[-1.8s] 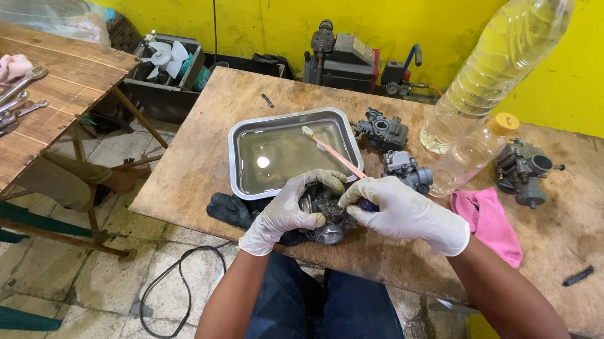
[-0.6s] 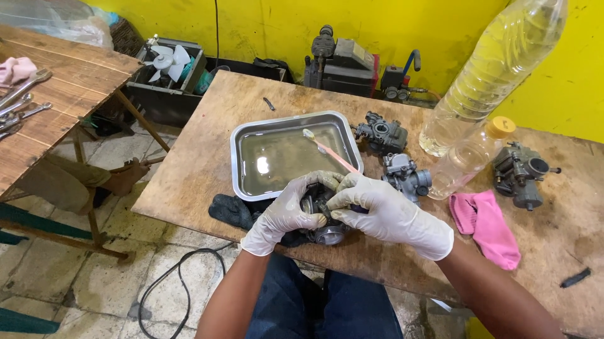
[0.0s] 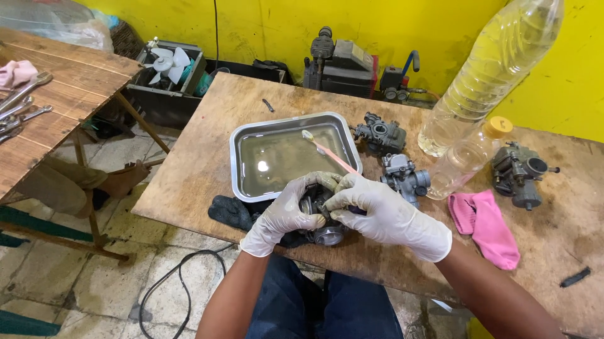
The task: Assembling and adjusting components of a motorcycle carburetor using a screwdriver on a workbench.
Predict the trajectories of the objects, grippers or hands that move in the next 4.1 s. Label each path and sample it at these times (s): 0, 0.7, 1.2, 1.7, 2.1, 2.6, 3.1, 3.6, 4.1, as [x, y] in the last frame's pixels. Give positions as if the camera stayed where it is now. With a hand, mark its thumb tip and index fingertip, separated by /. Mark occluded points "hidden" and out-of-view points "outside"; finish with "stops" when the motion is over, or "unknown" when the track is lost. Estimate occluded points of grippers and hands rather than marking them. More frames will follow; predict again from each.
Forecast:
purple-handled screwdriver with red collar: [358, 210] [357, 211] [355, 211] [356, 210] [405, 177] [391, 175] [372, 171] [370, 166] [365, 171]
right hand: [334, 213]/[327, 207] [331, 215]/[327, 208] [335, 219]/[332, 209] [334, 217]/[331, 209] [375, 178]/[362, 169] [418, 138]/[410, 144] [397, 113]/[382, 123] [387, 109]/[387, 113] [351, 149]/[371, 123]

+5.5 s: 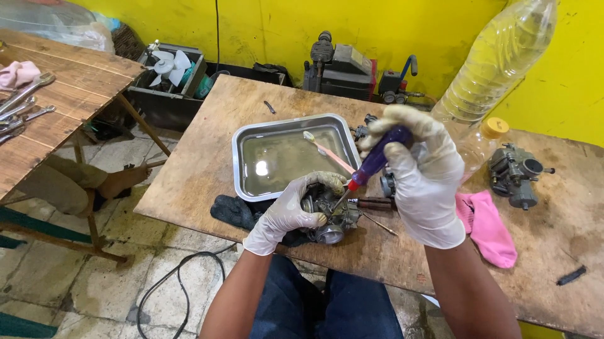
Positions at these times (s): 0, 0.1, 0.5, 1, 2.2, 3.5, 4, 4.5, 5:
purple-handled screwdriver with red collar: [371, 165] [372, 164] [372, 168] [370, 165] [368, 163] [356, 172] stops
left hand: [328, 218]/[339, 188] [327, 218]/[340, 188] [329, 219]/[340, 186] [328, 218]/[340, 186] [331, 216]/[337, 182] [332, 216]/[337, 181] [331, 224]/[336, 190] [327, 227]/[338, 191] [328, 232]/[341, 192]
right hand: [388, 146]/[393, 114] [391, 143]/[389, 118] [381, 149]/[400, 128] [372, 152]/[398, 118] [364, 137]/[394, 112] [360, 163]/[366, 126] [351, 181]/[352, 146] [352, 177]/[368, 134] [380, 166]/[367, 131]

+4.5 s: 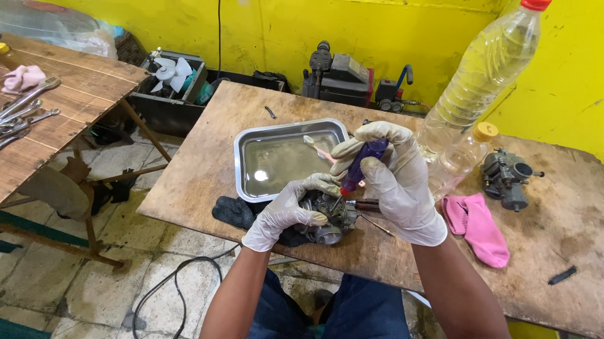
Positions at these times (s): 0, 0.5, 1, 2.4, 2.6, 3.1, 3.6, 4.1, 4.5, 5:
purple-handled screwdriver with red collar: [357, 170] [358, 170] [364, 173] [368, 170] [387, 167] [352, 209] [352, 208] [311, 141] [320, 137] [336, 131]
small dark metal carburetor bracket: hidden hidden hidden hidden hidden [323, 202] [324, 203] [298, 148] [285, 154] [278, 160]
left hand: [328, 224]/[339, 190] [329, 228]/[341, 191] [328, 227]/[338, 195] [330, 221]/[336, 198] [331, 221]/[337, 197] [327, 220]/[338, 182] [325, 224]/[338, 174] [331, 227]/[340, 173] [330, 226]/[337, 175] [325, 228]/[335, 176]
right hand: [353, 174]/[367, 133] [379, 163]/[367, 132] [392, 166]/[375, 132] [375, 153]/[379, 134] [402, 142]/[397, 133] [338, 208]/[330, 196] [335, 203]/[327, 198] [307, 155]/[309, 149] [291, 155]/[293, 152] [314, 138]/[307, 129]

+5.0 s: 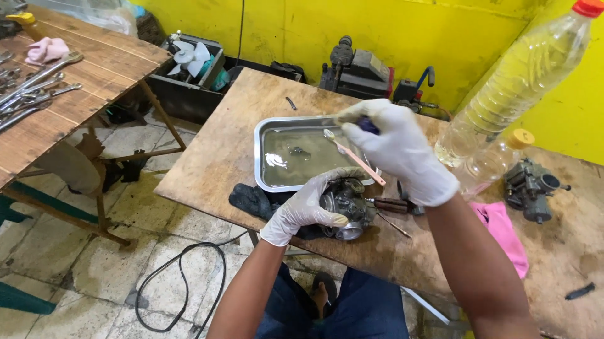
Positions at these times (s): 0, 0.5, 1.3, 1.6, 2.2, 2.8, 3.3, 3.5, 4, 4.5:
grimy carburetor with round metal cap: [346, 208] [347, 209] [343, 208] [343, 207] [362, 202] [366, 203] stops
purple-handled screwdriver with red collar: [369, 126] [415, 201] [403, 246] [398, 251] [390, 232] [391, 231] [390, 231] [391, 232] [395, 238] [402, 245]
left hand: [349, 224]/[360, 173] [345, 232]/[359, 170] [321, 183]/[348, 162] [315, 185]/[349, 163] [324, 177]/[345, 161] [340, 211]/[363, 169] [355, 220]/[365, 176] [342, 211]/[364, 175] [358, 232]/[369, 174] [365, 240]/[372, 179]
right hand: [345, 132]/[339, 122] [392, 201]/[385, 188] [339, 245]/[357, 220] [342, 237]/[355, 222] [363, 223]/[387, 203] [362, 222]/[391, 212] [361, 222]/[392, 213] [362, 222]/[391, 212] [362, 233]/[392, 219] [378, 235]/[387, 221]

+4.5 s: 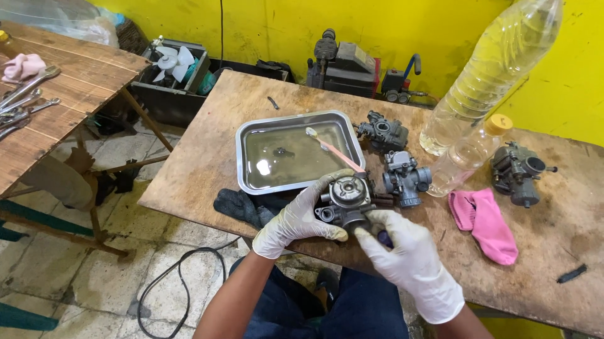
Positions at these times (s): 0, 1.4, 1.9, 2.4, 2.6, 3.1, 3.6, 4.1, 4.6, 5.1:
grimy carburetor with round metal cap: [347, 203] [350, 200] [351, 201] [353, 204] [355, 206] [363, 211] [361, 207] stops
purple-handled screwdriver with red collar: [386, 239] [399, 141] [393, 143] [403, 153] [410, 161] [422, 166] [430, 154] [432, 145] [421, 153] [421, 154]
left hand: [346, 238]/[352, 175] [349, 235]/[347, 173] [350, 241]/[343, 161] [356, 244]/[353, 169] [358, 245]/[357, 173] [372, 250]/[365, 180] [370, 245]/[363, 176] [366, 240]/[362, 174] [365, 242]/[364, 178] [363, 241]/[357, 174]
right hand: [362, 231]/[370, 217] [418, 76]/[406, 88] [404, 95]/[392, 105] [431, 98]/[402, 118] [438, 109]/[403, 120] [457, 111]/[411, 152] [459, 98]/[418, 152] [464, 103]/[443, 103] [439, 119]/[431, 113] [437, 126]/[451, 110]

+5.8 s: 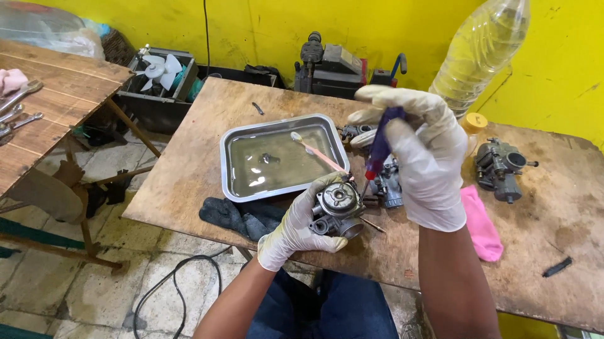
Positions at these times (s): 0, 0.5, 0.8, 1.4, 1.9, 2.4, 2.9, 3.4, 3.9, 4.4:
purple-handled screwdriver with red collar: [378, 153] [388, 153] [385, 152] [377, 152] [379, 154] [378, 156] [377, 160] [377, 153] [377, 154] [398, 146]
right hand: [382, 124]/[387, 100] [397, 124]/[402, 102] [391, 128]/[402, 106] [376, 130]/[391, 109] [383, 130]/[396, 105] [382, 125]/[382, 111] [367, 132]/[398, 118] [381, 125]/[401, 84] [370, 130]/[393, 106] [425, 119]/[436, 89]

